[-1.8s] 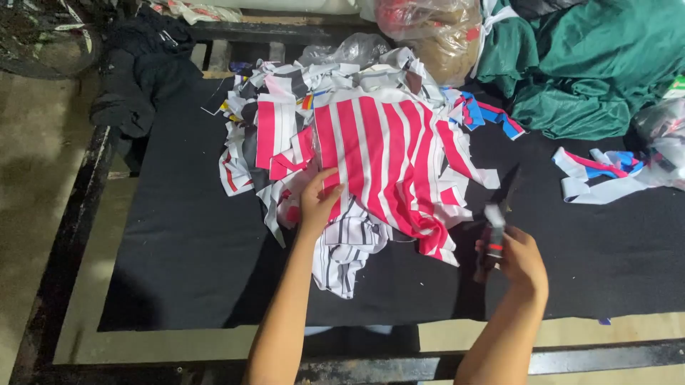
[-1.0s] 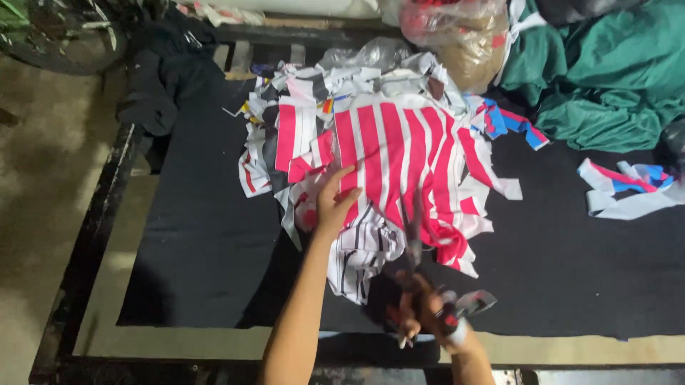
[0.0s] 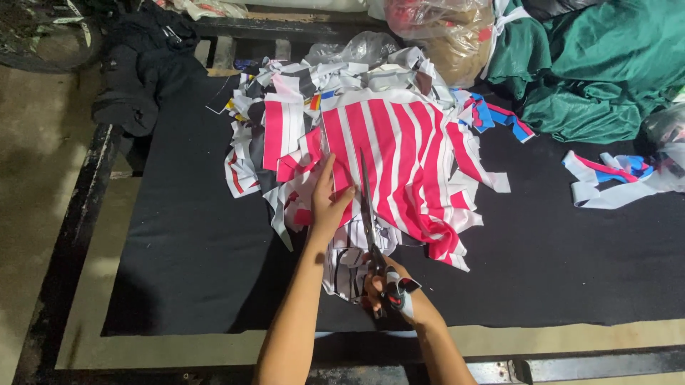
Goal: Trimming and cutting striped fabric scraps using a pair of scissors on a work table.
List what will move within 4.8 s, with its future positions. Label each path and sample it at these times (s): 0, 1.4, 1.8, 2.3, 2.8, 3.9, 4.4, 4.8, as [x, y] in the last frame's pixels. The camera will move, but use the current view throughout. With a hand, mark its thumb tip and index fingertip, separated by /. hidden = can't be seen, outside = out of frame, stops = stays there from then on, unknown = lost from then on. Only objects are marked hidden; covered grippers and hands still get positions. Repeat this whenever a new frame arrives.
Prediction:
large scissors with cloth-wrapped handles: [372, 244] [368, 233] stops
left hand: [353, 187]/[333, 155] [354, 183]/[341, 163] stops
right hand: [366, 281]/[362, 269] [365, 276]/[356, 253] [364, 270]/[355, 255] [364, 264]/[355, 256] [365, 266]/[357, 261] [366, 265]/[357, 260] stops

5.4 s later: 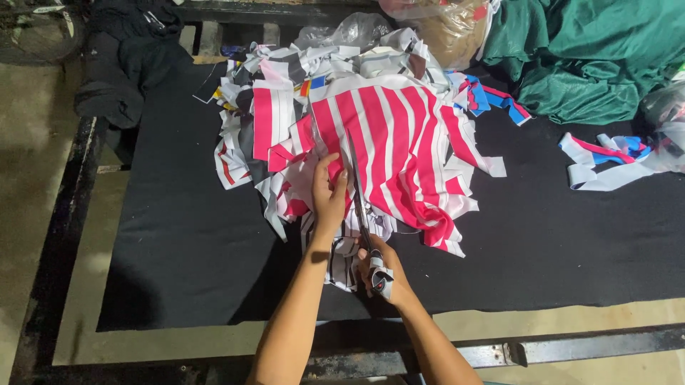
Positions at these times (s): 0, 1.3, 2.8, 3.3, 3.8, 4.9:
left hand: [343, 172]/[336, 154] [342, 171]/[334, 155] [349, 173]/[347, 162] stops

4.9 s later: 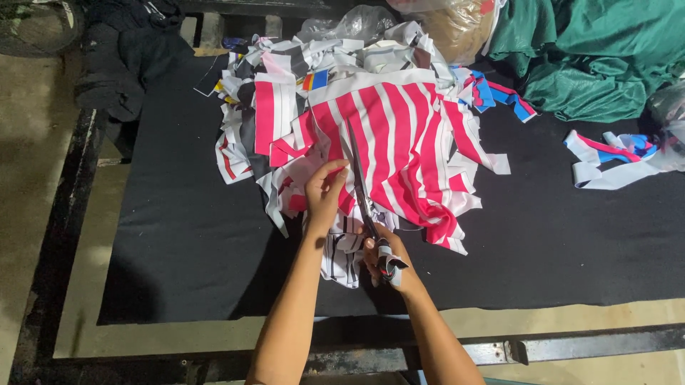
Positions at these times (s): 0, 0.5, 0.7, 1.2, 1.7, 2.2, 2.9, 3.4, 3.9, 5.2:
large scissors with cloth-wrapped handles: [363, 206] [367, 207] [367, 206] [366, 212] [454, 285] [517, 192] [538, 239] stops
pink and white striped fabric piece: [387, 143] [388, 143] [388, 144] [387, 143] [385, 143] [384, 145] [384, 145] [419, 194] [424, 79] [392, 138]
left hand: [347, 170]/[348, 161] [347, 170]/[348, 161] [347, 170]/[348, 161] [346, 170]/[345, 161] [326, 166]/[328, 163] [334, 167]/[321, 157] [352, 177]/[328, 153] [341, 144]/[333, 130] [343, 99]/[341, 61] [338, 208]/[321, 198]
right hand: [364, 238]/[356, 239] [362, 237]/[358, 241] [361, 239]/[358, 242] [360, 238]/[353, 243] [456, 308]/[449, 275] [531, 233]/[534, 227] [436, 218]/[434, 206] [488, 176]/[478, 157] [523, 112]/[515, 97] [454, 184]/[457, 177]

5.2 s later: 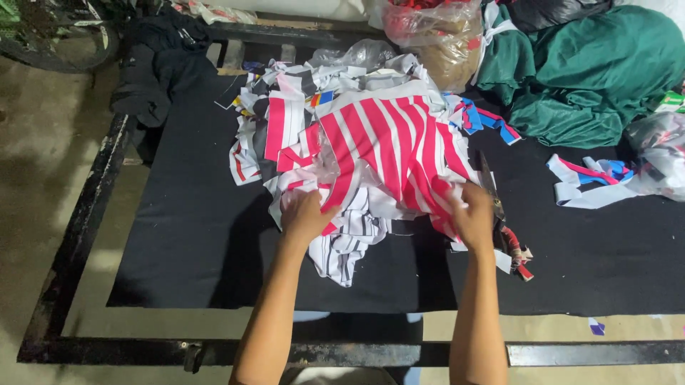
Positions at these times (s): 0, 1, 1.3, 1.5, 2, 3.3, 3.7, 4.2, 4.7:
large scissors with cloth-wrapped handles: [499, 214] [493, 206] [488, 206] [481, 215] [484, 206] [369, 220] [366, 213] [355, 200] [358, 204]
left hand: [335, 207]/[321, 200] [343, 167]/[334, 168] [332, 164]/[327, 169] [338, 164]/[326, 166] [346, 172]/[339, 173] [334, 163]/[337, 166] [335, 168]/[336, 169] [332, 174]/[329, 166] [335, 170]/[319, 165]
right hand: [440, 189]/[443, 185] [490, 243]/[503, 238] [479, 245]/[496, 245] [472, 242]/[477, 251] [494, 227]/[483, 227] [394, 289]/[372, 271] [379, 269]/[375, 264] [365, 266]/[356, 245] [373, 257]/[368, 249]

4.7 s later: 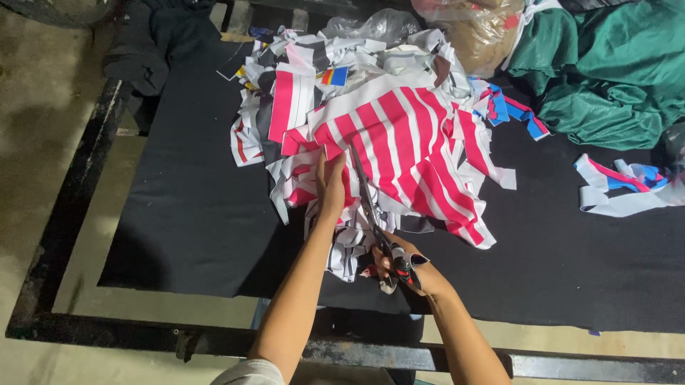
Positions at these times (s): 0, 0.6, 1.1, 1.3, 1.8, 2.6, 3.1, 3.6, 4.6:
large scissors with cloth-wrapped handles: [371, 216] [370, 205] [370, 205] [370, 205] [370, 206] [371, 205] [372, 208] [374, 208] [374, 201]
left hand: [344, 159]/[326, 150] [341, 160]/[340, 156] [339, 161]/[339, 156] [339, 163]/[337, 159] [341, 159]/[339, 156] [344, 156]/[343, 152] stops
right hand: [378, 258]/[374, 247] [378, 246]/[368, 236] [378, 242]/[369, 233] [380, 243]/[370, 231] [380, 243]/[371, 234] [375, 248]/[369, 238] [377, 251]/[372, 233] [382, 250]/[376, 238] [379, 238]/[374, 231]

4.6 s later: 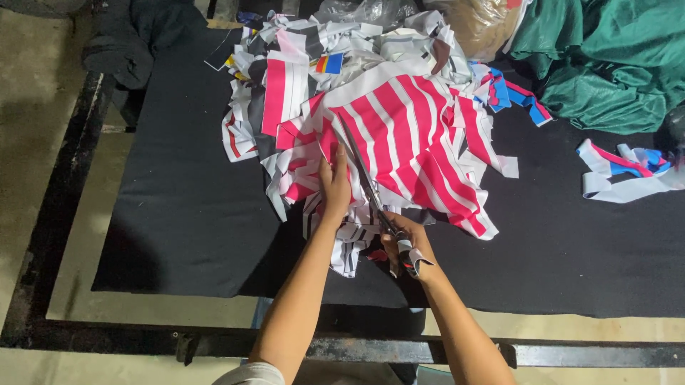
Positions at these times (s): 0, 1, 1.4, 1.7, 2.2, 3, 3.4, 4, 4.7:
large scissors with cloth-wrapped handles: [374, 198] [369, 197] [368, 196] [368, 197] [393, 212] [520, 206] [516, 202] [508, 199] [506, 205]
left hand: [343, 154]/[345, 149] [342, 153]/[341, 145] [342, 154]/[340, 145] [343, 153]/[339, 143] [326, 155]/[323, 146] [317, 150]/[316, 147] [316, 151]/[305, 143] [320, 149]/[314, 140] [336, 148]/[330, 143]
right hand: [380, 235]/[374, 229] [372, 234]/[369, 226] [369, 235]/[370, 234] [370, 235]/[370, 235] [408, 252]/[401, 229] [499, 225]/[518, 240] [507, 238]/[521, 230] [493, 236]/[510, 222] [463, 218]/[466, 207]

